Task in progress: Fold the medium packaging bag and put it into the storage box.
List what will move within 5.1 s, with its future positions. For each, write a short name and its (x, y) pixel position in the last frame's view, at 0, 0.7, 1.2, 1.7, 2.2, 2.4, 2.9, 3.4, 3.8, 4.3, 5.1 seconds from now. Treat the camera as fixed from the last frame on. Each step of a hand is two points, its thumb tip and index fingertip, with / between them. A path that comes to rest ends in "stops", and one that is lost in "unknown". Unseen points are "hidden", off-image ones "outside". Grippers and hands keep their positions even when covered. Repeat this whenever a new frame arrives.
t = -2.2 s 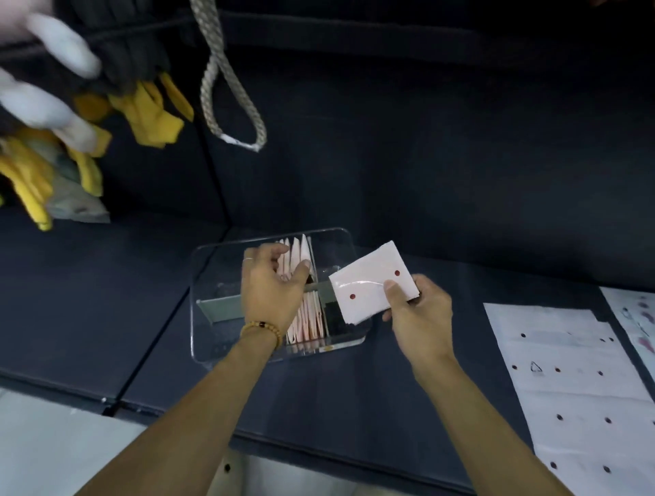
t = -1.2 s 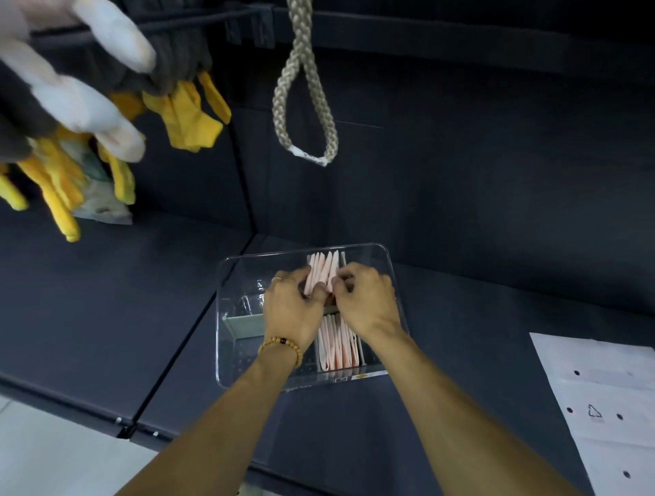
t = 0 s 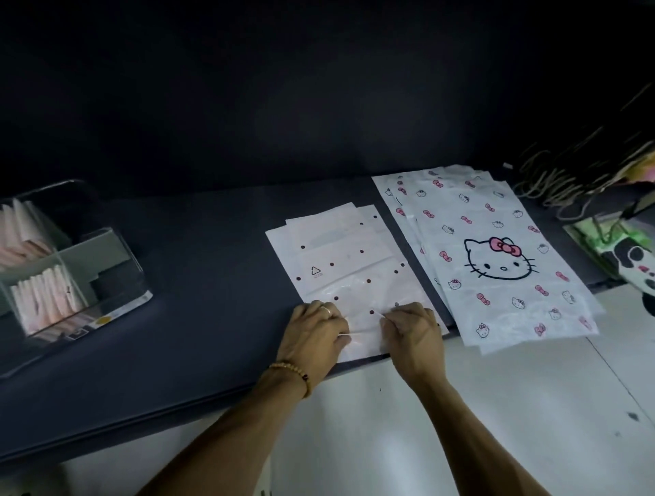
pale pink polka-dot bag: (338, 281) (231, 293) (247, 311) (242, 323) (243, 322) (241, 322) (241, 322) (239, 315) (240, 326) (241, 328) (246, 328)
left hand: (353, 330)/(350, 325) (182, 337)/(179, 354) (172, 345)/(157, 367) (160, 352)/(151, 371) (203, 356)/(207, 320) (201, 361)/(205, 323) (202, 362)/(211, 333) (208, 369)/(212, 337) (161, 331)/(164, 337) (159, 324)/(141, 337) (175, 352)/(181, 317)
right hand: (390, 322)/(387, 327) (278, 353)/(259, 330) (267, 292)/(283, 289) (287, 300)/(289, 319) (285, 302)/(290, 313) (272, 315)/(278, 303) (276, 347)/(267, 315) (258, 342)/(262, 333) (273, 320)/(282, 322) (275, 305)/(286, 311) (200, 353)/(192, 320)

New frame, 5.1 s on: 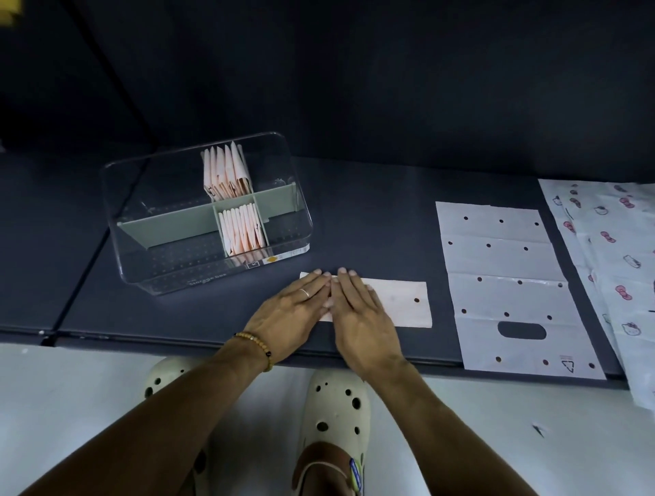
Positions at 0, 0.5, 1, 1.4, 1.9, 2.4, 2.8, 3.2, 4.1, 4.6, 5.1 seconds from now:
pale pink polka-dot bag: (368, 301) (363, 300) (345, 305) (335, 288) (342, 289) (350, 296) (362, 296) (350, 286) (361, 303) (315, 198) (268, 145)
left hand: (323, 304)/(332, 274) (320, 315)/(321, 288) (309, 350)/(317, 330) (333, 315)/(321, 323) (328, 279)/(315, 292) (337, 285)/(348, 268) (339, 290)/(337, 280) (379, 296)/(392, 267) (360, 282)/(360, 279) (272, 185)/(260, 183) (206, 181)/(199, 165)
right hand: (340, 312)/(338, 280) (419, 319)/(418, 290) (371, 332)/(365, 313) (354, 307)/(352, 314) (359, 278)/(360, 292) (367, 277)/(366, 286) (383, 311)/(391, 289) (381, 314)/(391, 287) (378, 312)/(391, 282) (335, 202)/(330, 204) (286, 154)/(283, 152)

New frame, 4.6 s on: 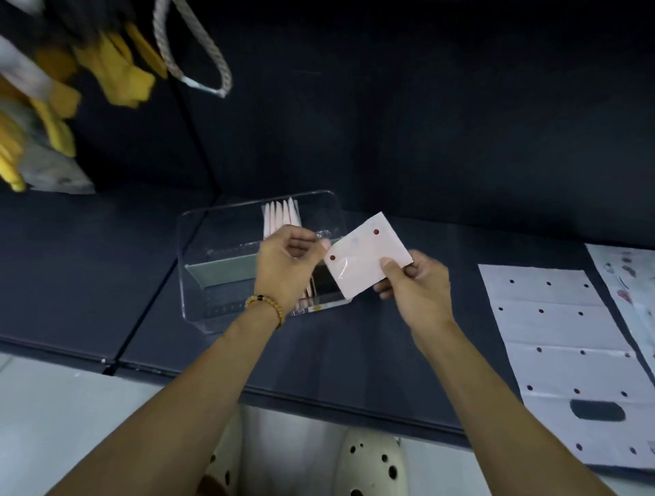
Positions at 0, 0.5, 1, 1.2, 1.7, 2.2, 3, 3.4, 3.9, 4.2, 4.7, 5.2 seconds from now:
pale pink polka-dot bag: (367, 256) (326, 205) (290, 212) hidden hidden hidden hidden hidden hidden hidden hidden hidden
pale pink polka-dot bag: (571, 360) (571, 360) (571, 360) (571, 360) (571, 360) (511, 345) (421, 336) (424, 340) stops
left hand: (328, 241)/(317, 240) (265, 231)/(260, 217) (269, 234)/(264, 219) (274, 233)/(268, 221) (326, 268)/(333, 261) (546, 407)/(545, 364) (426, 343)/(432, 358) (400, 339)/(383, 354) (405, 338)/(400, 332) (412, 378)/(421, 359) (411, 378)/(420, 359) (428, 376)/(430, 352)
right hand: (386, 261)/(381, 262) (340, 213)/(338, 211) (289, 225)/(291, 211) (288, 222)/(288, 212) (439, 256)/(432, 253) (574, 439)/(594, 415) (527, 388)/(524, 397) (502, 348)/(512, 380) (511, 363)/(513, 377) (514, 365)/(521, 373) (463, 386)/(458, 360) (476, 400)/(476, 390)

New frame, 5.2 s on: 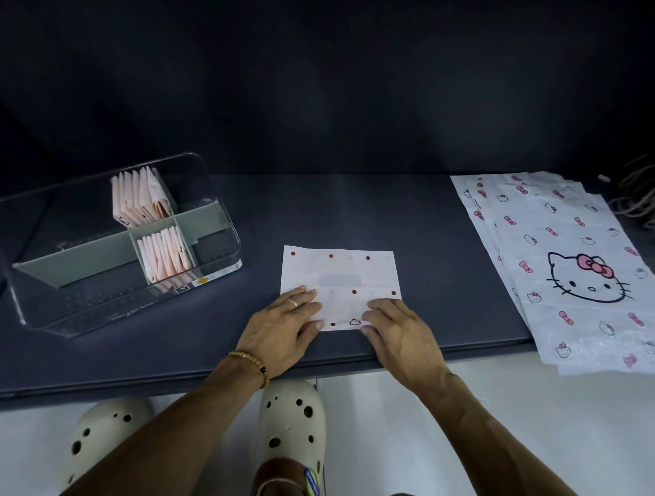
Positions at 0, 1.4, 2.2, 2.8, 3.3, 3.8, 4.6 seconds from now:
pale pink polka-dot bag: (341, 288) (336, 302) (340, 304) (316, 295) (311, 285) (316, 300) (324, 306)
left hand: (320, 319)/(323, 298) (294, 305)/(297, 282) (292, 310)/(299, 292) (280, 353)/(285, 335) (291, 313)/(290, 304) (294, 296)/(282, 289) (322, 315)/(337, 290)
right hand: (366, 329)/(366, 321) (373, 284)/(386, 286) (393, 306)/(397, 280) (338, 326)/(332, 307) (324, 307)/(319, 316) (339, 301)/(327, 310) (335, 323)/(351, 298)

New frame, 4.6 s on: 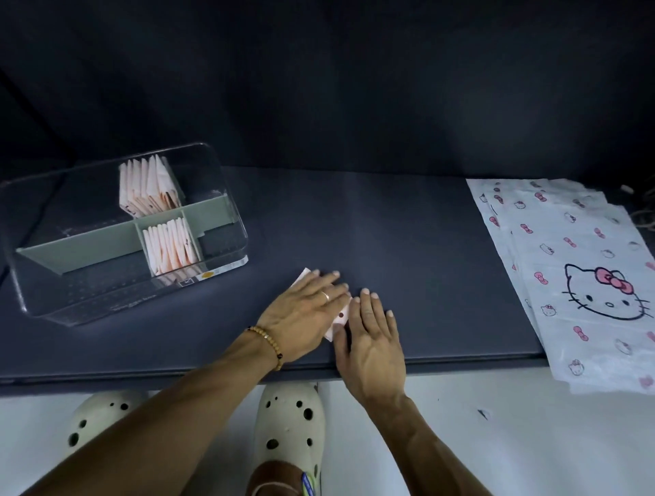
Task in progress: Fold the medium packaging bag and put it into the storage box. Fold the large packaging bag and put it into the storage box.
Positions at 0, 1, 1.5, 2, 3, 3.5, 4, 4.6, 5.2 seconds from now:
pale pink polka-dot bag: (330, 307) (317, 292) (230, 181) (178, 158) hidden hidden hidden hidden hidden
large Hello Kitty bag: (594, 285) (594, 285) (594, 285) (594, 285) (594, 285) (594, 285) (594, 285) (569, 292) (400, 273)
left hand: (328, 317)/(345, 292) (313, 270)/(312, 276) (141, 171)/(118, 162) (132, 189)/(121, 184) (129, 184)/(128, 176) (238, 216)/(242, 206) (540, 307)/(532, 287) (491, 370)/(502, 359) (320, 308)/(326, 316)
right hand: (341, 326)/(358, 300) (336, 298)/(346, 274) (244, 185)/(240, 182) (194, 161)/(190, 161) (157, 182)/(153, 179) (379, 195)/(367, 194) (622, 342)/(639, 342) (537, 352)/(529, 330) (394, 373)/(397, 318)

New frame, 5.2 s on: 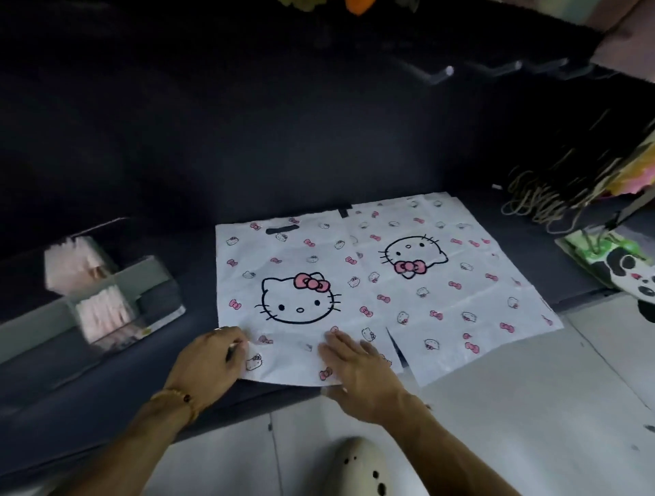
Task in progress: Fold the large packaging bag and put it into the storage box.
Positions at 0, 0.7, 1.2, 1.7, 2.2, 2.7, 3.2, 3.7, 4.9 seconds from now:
large Hello Kitty bag: (298, 297) (273, 312) (275, 318) (278, 320) (280, 319) (281, 320) (281, 321) (277, 319) (272, 310)
left hand: (241, 345)/(248, 351) (229, 342)/(232, 337) (206, 345)/(209, 336) (203, 332)/(189, 335) (281, 325)/(279, 292) (280, 330)/(264, 284) (252, 323)/(245, 290) (238, 363)/(228, 323) (202, 331)/(209, 336)
right hand: (322, 387)/(317, 337) (339, 289)/(352, 294) (339, 296)/(346, 311) (348, 323)/(357, 329) (346, 316)/(357, 324) (271, 291)/(271, 272) (293, 294)/(314, 266) (267, 309)/(282, 282) (342, 322)/(339, 329)

